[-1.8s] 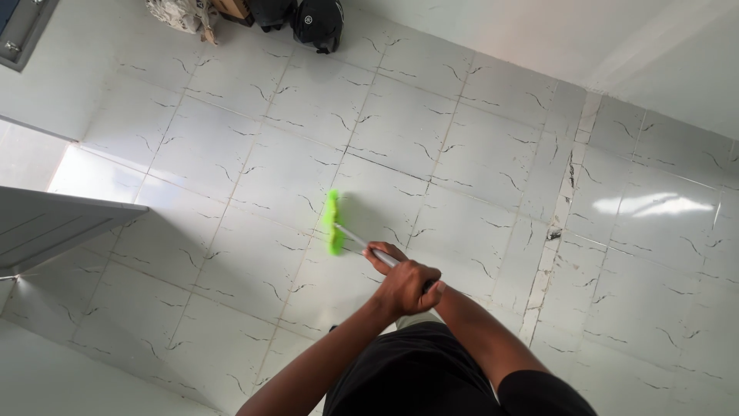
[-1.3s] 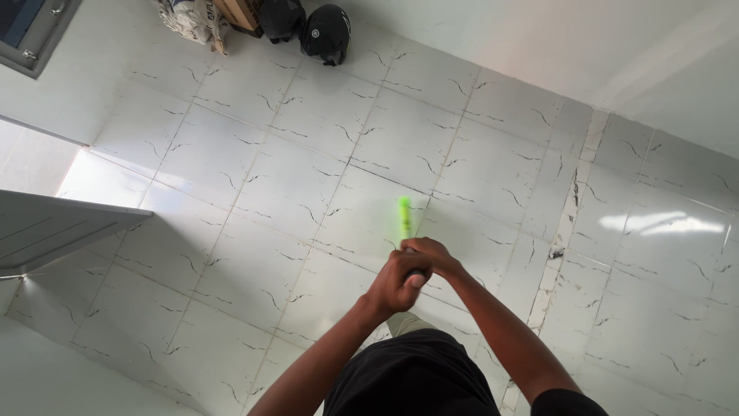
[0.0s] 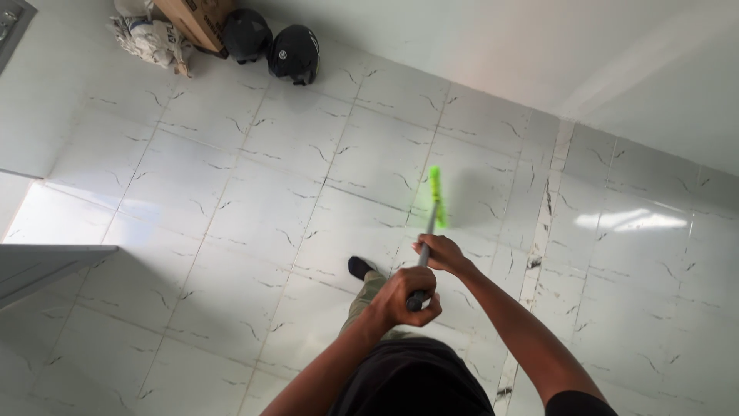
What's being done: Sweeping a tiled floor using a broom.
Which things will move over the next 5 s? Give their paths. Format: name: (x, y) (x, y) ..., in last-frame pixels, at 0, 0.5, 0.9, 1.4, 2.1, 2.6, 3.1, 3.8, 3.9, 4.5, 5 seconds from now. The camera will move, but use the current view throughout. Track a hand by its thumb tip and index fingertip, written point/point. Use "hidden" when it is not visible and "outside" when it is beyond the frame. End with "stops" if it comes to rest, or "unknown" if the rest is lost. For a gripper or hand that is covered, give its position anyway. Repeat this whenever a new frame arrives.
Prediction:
broom with green bristles and grey handle: (431, 226) (383, 242) (356, 235) (426, 218) (418, 180) (440, 166) (376, 179) (437, 131) (421, 133) (380, 81) (403, 52)
left hand: (432, 298)/(418, 299) (442, 284)/(425, 294) (434, 275)/(421, 282) (419, 255)/(413, 269) (490, 200)/(481, 209) (486, 183)/(478, 188) (480, 180)/(477, 188) (456, 169)/(475, 156) (455, 163)/(466, 157) (483, 61)/(474, 74) (416, 38)/(419, 64)
right hand: (412, 245)/(424, 250) (381, 259)/(385, 248) (367, 258)/(369, 244) (408, 241)/(421, 242) (419, 204)/(415, 195) (427, 198)/(435, 206) (389, 204)/(391, 204) (430, 167)/(439, 168) (419, 157)/(424, 164) (397, 120)/(391, 105) (410, 103)/(408, 101)

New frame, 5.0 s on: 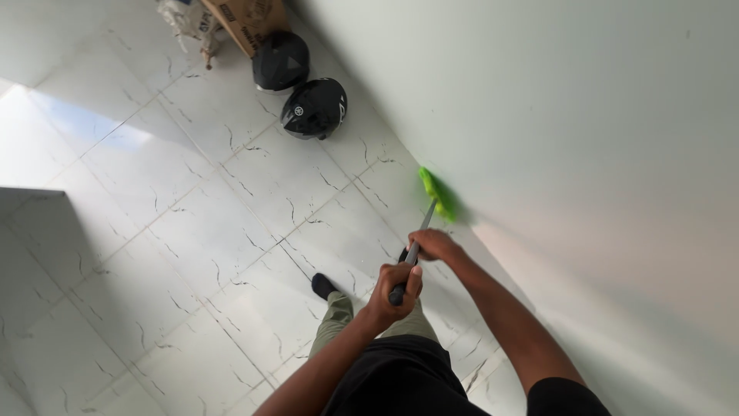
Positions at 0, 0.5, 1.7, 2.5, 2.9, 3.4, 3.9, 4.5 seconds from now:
broom with green bristles and grey handle: (424, 225) (362, 206) (363, 115) (396, 81) (386, 95) (388, 74) (392, 111) (317, 133)
left hand: (420, 267)/(408, 293) (462, 215)/(452, 237) (455, 100)/(450, 123) (419, 81)/(409, 104) (421, 71)/(420, 98) (455, 45)/(444, 70) (444, 93)/(436, 114) (388, 94)/(385, 104)
right hand: (412, 252)/(411, 249) (368, 226)/(376, 225) (378, 133)/(379, 136) (402, 122)/(404, 120) (393, 131)/(400, 132) (393, 106)/(400, 104) (402, 142)/(404, 141) (329, 150)/(336, 153)

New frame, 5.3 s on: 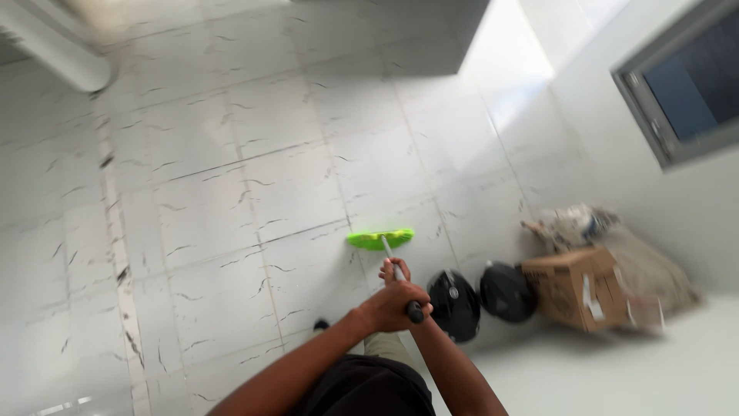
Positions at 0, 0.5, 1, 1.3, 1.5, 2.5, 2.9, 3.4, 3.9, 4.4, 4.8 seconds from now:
broom with green bristles and grey handle: (390, 257) (280, 268) (193, 335) (192, 348) (197, 347) (230, 315) (278, 280) (230, 322) (274, 291) (301, 245) (236, 263)
left hand: (426, 310)/(413, 314) (291, 310)/(310, 300) (248, 288)/(244, 283) (260, 306)/(259, 301) (266, 307)/(260, 311) (280, 311)/(278, 306) (294, 291)/(291, 284) (286, 312)/(282, 312) (319, 297)/(314, 297) (312, 265)/(311, 261) (292, 260)/(287, 262)
right hand: (382, 260)/(384, 262) (307, 289)/(300, 274) (258, 286)/(229, 275) (209, 343)/(215, 332) (216, 313)/(227, 319) (218, 355)/(245, 352) (214, 369)/(237, 351) (254, 315)/(276, 326) (255, 342)/(265, 338) (248, 317)/(245, 320) (253, 253)/(277, 267)

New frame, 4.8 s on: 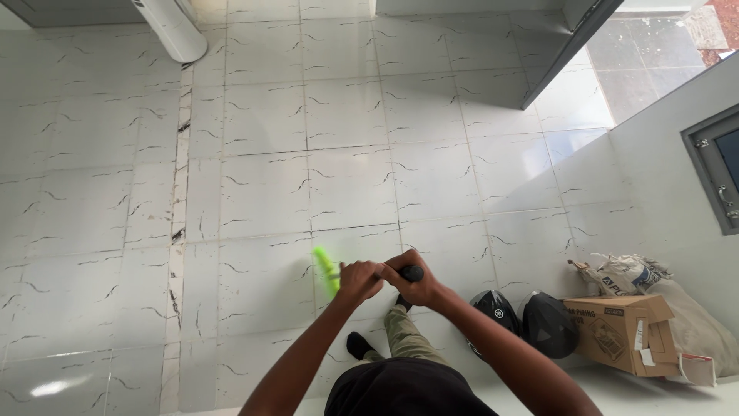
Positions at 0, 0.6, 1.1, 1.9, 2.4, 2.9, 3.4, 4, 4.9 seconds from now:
broom with green bristles and grey handle: (339, 275) (404, 233) (358, 217) (451, 175) (365, 164) (356, 167) (378, 124) (306, 123) (312, 72)
left hand: (378, 281)/(372, 281) (407, 261)/(405, 254) (381, 254)/(375, 249) (440, 204)/(433, 198) (385, 205)/(381, 197) (378, 195)/(371, 198) (380, 154)/(379, 152) (333, 161)/(331, 160) (335, 118)/(329, 118)
right hand: (379, 270)/(396, 287) (375, 271)/(391, 276) (396, 223)/(393, 232) (386, 213)/(399, 216) (393, 170)/(393, 178) (362, 166)/(371, 162) (326, 133)/(334, 143) (319, 116)/(328, 120) (313, 58)/(321, 70)

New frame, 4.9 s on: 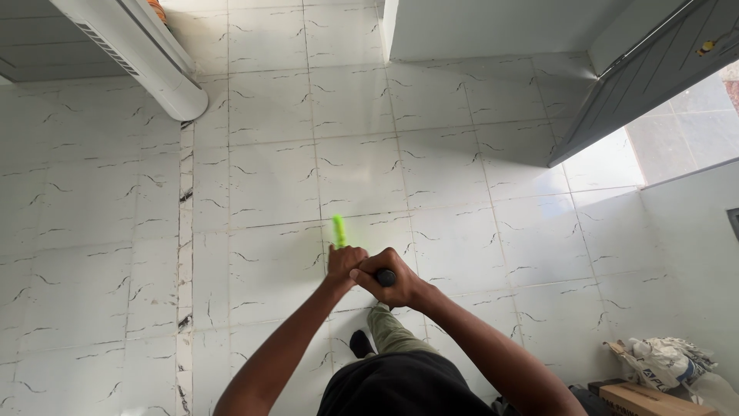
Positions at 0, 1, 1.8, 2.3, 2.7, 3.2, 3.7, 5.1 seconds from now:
broom with green bristles and grey handle: (343, 244) (371, 203) (384, 192) (329, 148) (332, 144) (356, 129) (290, 110) (315, 102)
left hand: (366, 268)/(359, 270) (351, 244)/(344, 229) (382, 216)/(381, 210) (333, 189)/(324, 184) (347, 184)/(340, 184) (351, 163)/(345, 160) (300, 157)/(296, 157) (325, 142)/(319, 139)
right hand: (355, 277)/(365, 288) (329, 218)/(339, 229) (339, 216)/(353, 223) (298, 146)/(309, 159) (309, 138)/(321, 146) (293, 106)/(306, 121) (268, 111)/(281, 105) (280, 95)/(292, 102)

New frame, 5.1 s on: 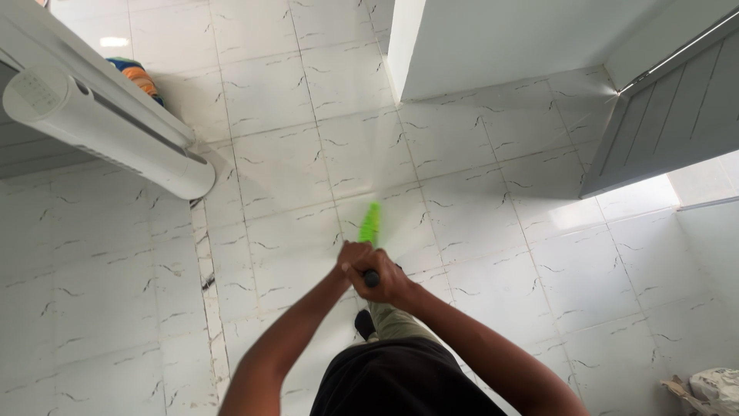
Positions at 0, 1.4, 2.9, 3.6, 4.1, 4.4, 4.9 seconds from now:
broom with green bristles and grey handle: (368, 237) (404, 173) (340, 94) (322, 111) (319, 89) (273, 82) (334, 99)
left hand: (374, 259)/(366, 256) (400, 192)/(398, 183) (341, 145)/(347, 127) (325, 152)/(324, 149) (322, 132)/(320, 128) (306, 121)/(302, 110) (333, 123)/(330, 119)
right hand: (346, 270)/(359, 274) (353, 180)/(368, 188) (293, 62)/(298, 77) (273, 83)/(282, 98) (275, 64)/(287, 82) (276, 65)/(286, 84) (273, 80)/(286, 94)

